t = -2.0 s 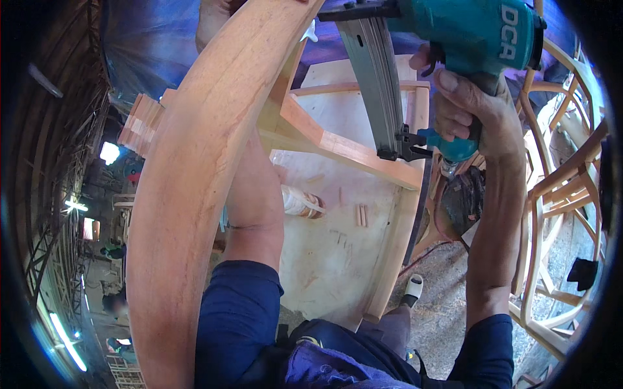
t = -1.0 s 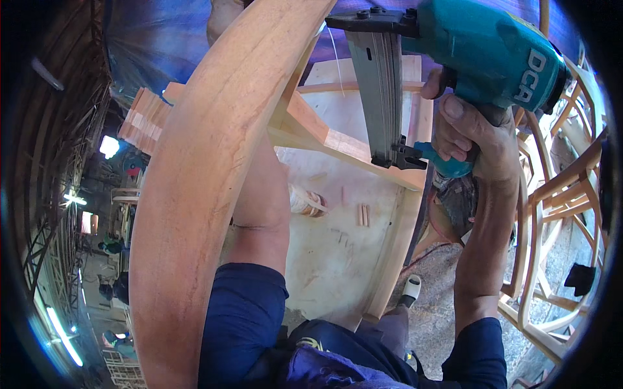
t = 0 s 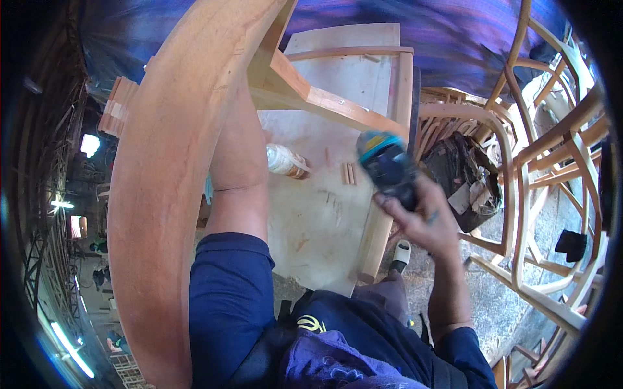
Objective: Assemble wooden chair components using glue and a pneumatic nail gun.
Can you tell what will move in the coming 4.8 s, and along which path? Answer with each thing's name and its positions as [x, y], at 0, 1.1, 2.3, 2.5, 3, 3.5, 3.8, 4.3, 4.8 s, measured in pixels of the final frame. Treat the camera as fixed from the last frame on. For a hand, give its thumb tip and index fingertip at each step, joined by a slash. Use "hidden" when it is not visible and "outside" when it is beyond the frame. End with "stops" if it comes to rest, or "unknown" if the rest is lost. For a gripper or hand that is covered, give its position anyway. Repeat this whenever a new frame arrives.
teal pneumatic nail gun: [389, 173] [390, 219] [347, 231] stops
crumpled blue rag: hidden hidden [236, 141] [225, 143] [206, 145] [306, 116] [386, 103] [350, 100] [372, 131]
left hand: outside [179, 15]/outside [238, 147]/[232, 142] [226, 146]/[227, 142] [207, 151]/[205, 133] [314, 227]/[315, 182] [286, 223]/[281, 196] [296, 222]/[297, 198] [304, 216]/[306, 190]
right hand: [381, 200]/[385, 182] [339, 241]/[332, 222] [274, 242]/[275, 232] [259, 242]/[261, 233] [221, 202]/[232, 173] [419, 139]/[423, 137] [381, 108]/[390, 97] [354, 109]/[354, 96] [374, 136]/[374, 124]

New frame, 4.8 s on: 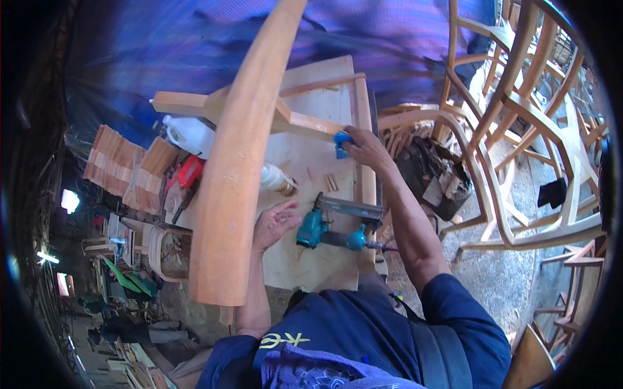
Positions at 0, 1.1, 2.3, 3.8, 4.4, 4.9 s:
teal pneumatic nail gun: [329, 229] [329, 229] [329, 229] [329, 229] [309, 227] [310, 228]
crumpled blue rag: [342, 143] [319, 61] [366, 149] [228, 206] [199, 182] [186, 191]
left hand: [299, 223]/[296, 203] [297, 231]/[293, 214] [293, 242]/[290, 227] [238, 217]/[244, 216] [205, 183]/[208, 185] [188, 141]/[195, 133]
right hand: [344, 146]/[343, 137] [304, 71]/[311, 61] [369, 151]/[372, 139] [239, 208]/[251, 198] [344, 247]/[346, 218] [347, 242]/[342, 216]

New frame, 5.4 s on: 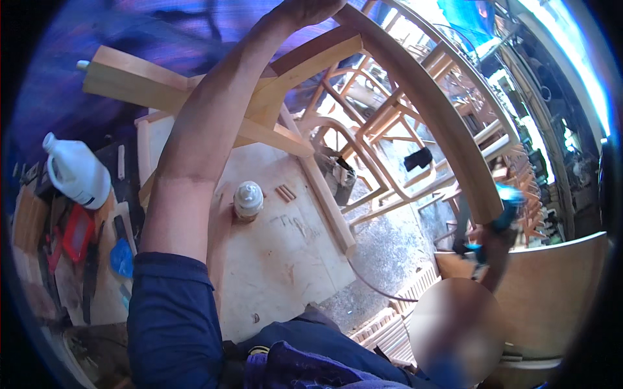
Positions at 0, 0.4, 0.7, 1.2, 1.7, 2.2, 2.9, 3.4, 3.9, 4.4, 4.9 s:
teal pneumatic nail gun: [499, 214] [531, 59] [474, 44] [519, 75] [479, 51] [464, 42] stops
left hand: outside [377, 3]/[382, 19] [389, 15]/[393, 32] [421, 15]/[427, 35] [378, 7]/[387, 29] [378, 6]/[384, 19] [383, 7]/[383, 14] [387, 11]/[387, 17] [385, 11]/[386, 20] [385, 15]/[387, 23] [381, 2]/[382, 19]
right hand: [484, 223]/[487, 225] [530, 62]/[544, 67] [510, 45]/[531, 53] unknown

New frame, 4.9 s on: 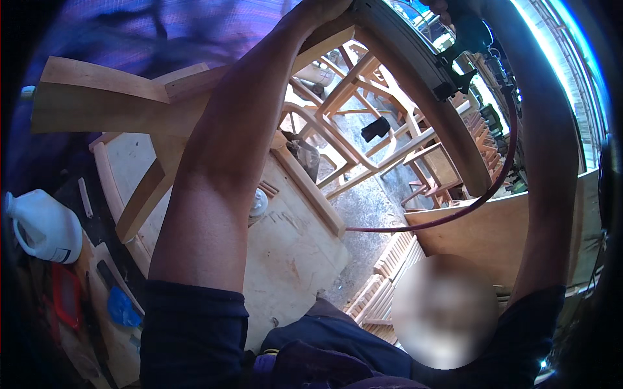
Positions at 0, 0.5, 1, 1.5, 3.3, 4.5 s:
teal pneumatic nail gun: [436, 23] [431, 19] [430, 23] [432, 26] [334, 240] [285, 241]
left hand: outside outside outside outside outside/[348, 11] [323, 26]/[315, 6]
right hand: outside outside outside outside [339, 254]/[332, 243] [290, 268]/[282, 240]

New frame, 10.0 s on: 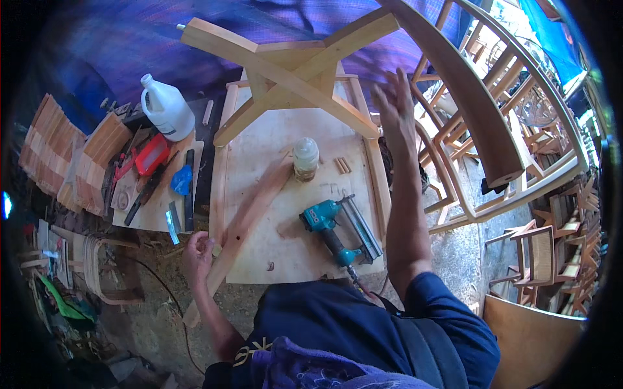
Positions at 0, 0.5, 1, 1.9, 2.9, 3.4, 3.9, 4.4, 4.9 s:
left hand: [210, 241]/[204, 236] [197, 249]/[193, 245] [199, 237]/[196, 232] [209, 227]/[208, 223] [205, 230]/[203, 224] [222, 248]/[220, 237] [240, 275]/[226, 252] [240, 268]/[223, 244] [231, 278]/[212, 257]
right hand: [374, 88]/[401, 71] [361, 28]/[380, 23] [348, 22]/[386, 18] [402, 32]/[396, 12] [435, 42]/[419, 9] [304, 199]/[301, 182] [344, 139]/[338, 155] [322, 126]/[325, 118] [200, 161]/[206, 156]

